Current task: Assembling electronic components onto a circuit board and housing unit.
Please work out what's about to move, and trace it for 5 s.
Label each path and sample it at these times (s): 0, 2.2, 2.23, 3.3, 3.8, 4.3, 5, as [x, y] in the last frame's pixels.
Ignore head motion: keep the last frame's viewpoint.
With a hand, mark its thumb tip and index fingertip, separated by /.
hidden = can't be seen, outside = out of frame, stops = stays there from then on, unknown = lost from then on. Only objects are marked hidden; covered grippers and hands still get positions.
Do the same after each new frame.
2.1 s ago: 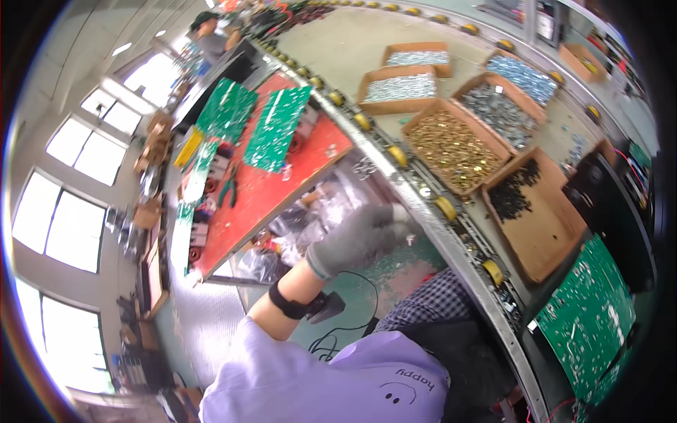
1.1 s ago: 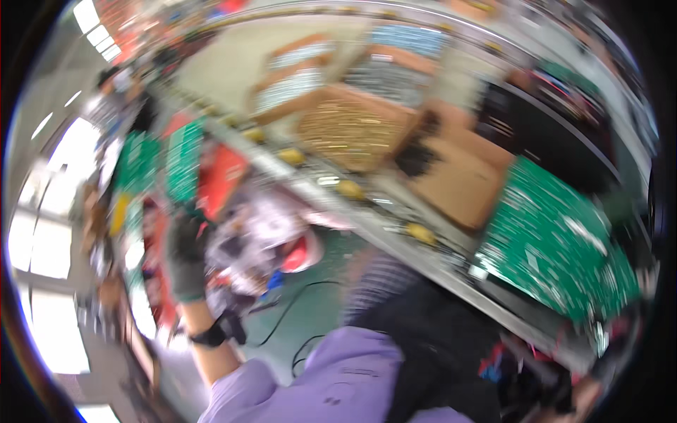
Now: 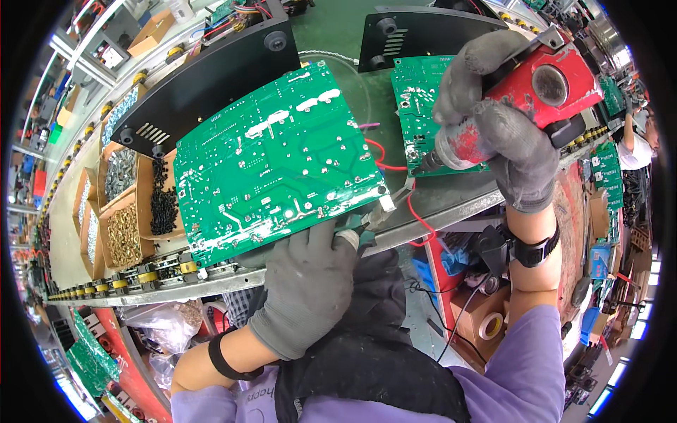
green-handled pliers: [368, 226] [434, 220] [434, 220] [417, 230] [177, 257] hidden hidden
red pneumatic screwdriver: [524, 104] [566, 136] [566, 136] [596, 166] hidden hidden [441, 275]
left hand: [339, 259]/[341, 235] [401, 239]/[393, 235] [402, 239]/[394, 233] [380, 245]/[383, 221] [201, 284]/[187, 265] [195, 184]/[192, 181] [165, 197]/[177, 183]
right hand: [492, 122]/[472, 47] [564, 163]/[549, 79] [562, 166]/[549, 81] [609, 205]/[605, 96] unknown

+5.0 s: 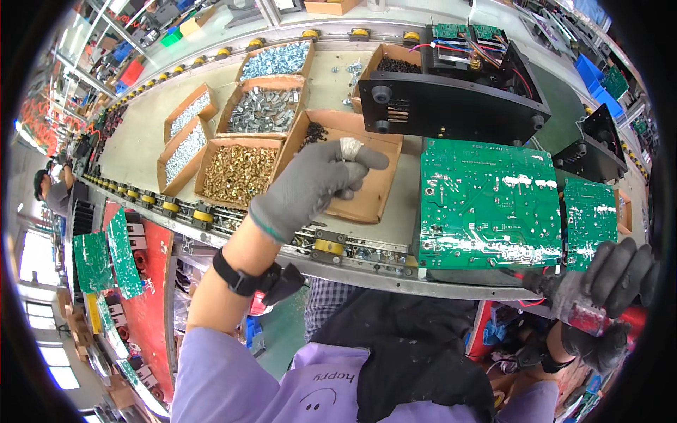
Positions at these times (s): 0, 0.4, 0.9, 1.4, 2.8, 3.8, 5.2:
red pneumatic screwdriver: [590, 309] [583, 309] [580, 305] [535, 303] [600, 281] [592, 304] [618, 315]
small black screw: hidden hidden hidden [403, 228] [506, 212] [534, 274] [544, 264]
left hand: [360, 173]/[375, 167] [319, 145]/[324, 134] [329, 146]/[335, 138] [405, 186]/[420, 194] [263, 101]/[261, 105] [330, 284]/[322, 272] [478, 323]/[491, 295]
right hand: [609, 338]/[621, 310] [593, 352]/[620, 307] [581, 368]/[626, 308] [552, 356]/[624, 265] [634, 288]/[649, 223] [573, 303]/[598, 276] unknown

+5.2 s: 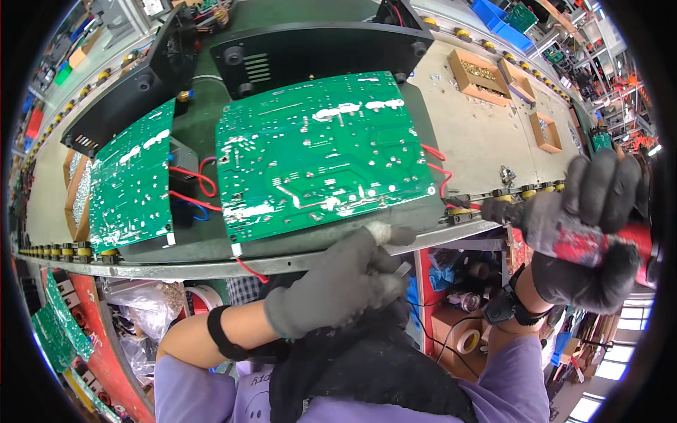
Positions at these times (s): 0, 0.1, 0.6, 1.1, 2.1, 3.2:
red pneumatic screwdriver: [580, 239] [567, 208] [545, 156] [533, 143] [535, 142] [509, 165]
small metal bracket: [403, 269] [416, 233] [431, 207] [433, 200] hidden hidden
small black screw: [444, 200] [435, 190] [428, 185] [421, 187] hidden hidden
left hand: [396, 284]/[404, 249] [418, 253]/[422, 227] [438, 215]/[441, 216] [439, 200]/[446, 206] [441, 198]/[446, 200] [461, 209]/[461, 217]
right hand: [621, 271]/[632, 208] [603, 240]/[617, 159] [547, 164]/[535, 86] [533, 161]/[516, 82] [497, 165]/[491, 59] [525, 137]/[512, 84]

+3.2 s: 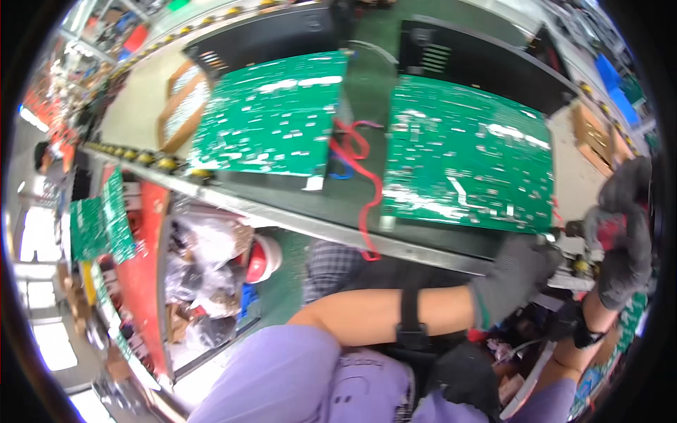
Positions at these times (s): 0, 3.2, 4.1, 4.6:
green-handled pliers: hidden [338, 139] [537, 258] [515, 242]
left hand: [555, 256]/[551, 264] [329, 154]/[313, 143] [498, 283]/[523, 262] [475, 266]/[487, 246]

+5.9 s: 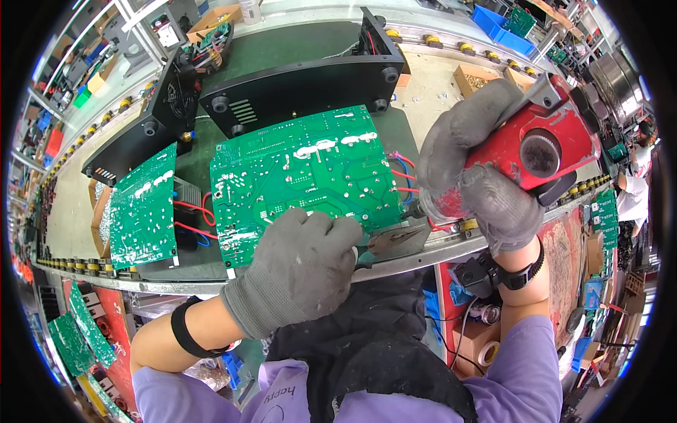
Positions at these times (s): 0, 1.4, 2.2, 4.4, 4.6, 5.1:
green-handled pliers: [376, 244] [393, 163] hidden hidden hidden hidden
red pneumatic screwdriver: [520, 151] [562, 264] [554, 276] stops
green circuit board: [304, 180] [304, 180] [381, 180] [384, 56] [387, 66] [386, 32]
black metal housing: [305, 82] [305, 82] [305, 82] [423, 97] [422, 95] [428, 59]
left hand: [338, 275]/[327, 264] [366, 206]/[355, 169] [188, 127]/[204, 98] [397, 11]/[379, 24] [389, 27]/[377, 37] [430, 42]/[400, 43]
right hand: [459, 194]/[456, 107] [557, 258]/[566, 244] [474, 179]/[468, 171] [465, 63]/[467, 66] [472, 62]/[475, 63] [423, 132]/[434, 105]

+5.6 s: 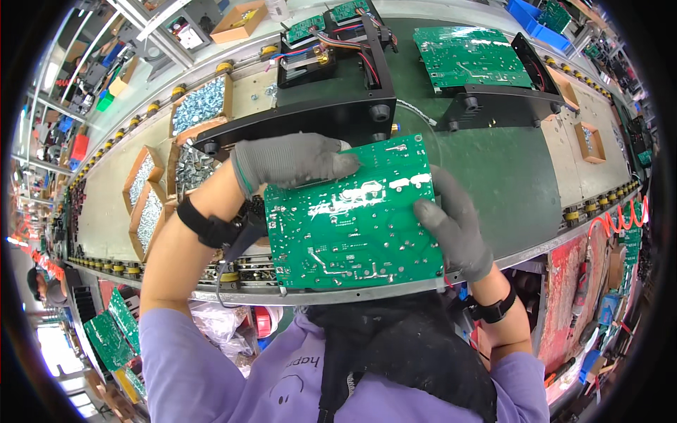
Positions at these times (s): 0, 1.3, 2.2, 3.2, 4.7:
green circuit board: [354, 220] [144, 128] [314, 123] [365, 120] [365, 120]
black metal housing: [323, 95] [340, 77] [388, 116] [416, 138] [416, 138]
left hand: [358, 164]/[341, 170] [75, 132]/[96, 111] [314, 63]/[306, 84] [241, 152]/[239, 140] [329, 273]/[334, 265]
right hand: [418, 205]/[410, 177] [310, 144]/[300, 113] [382, 200]/[380, 172] [465, 226]/[463, 211] [578, 283]/[584, 271]

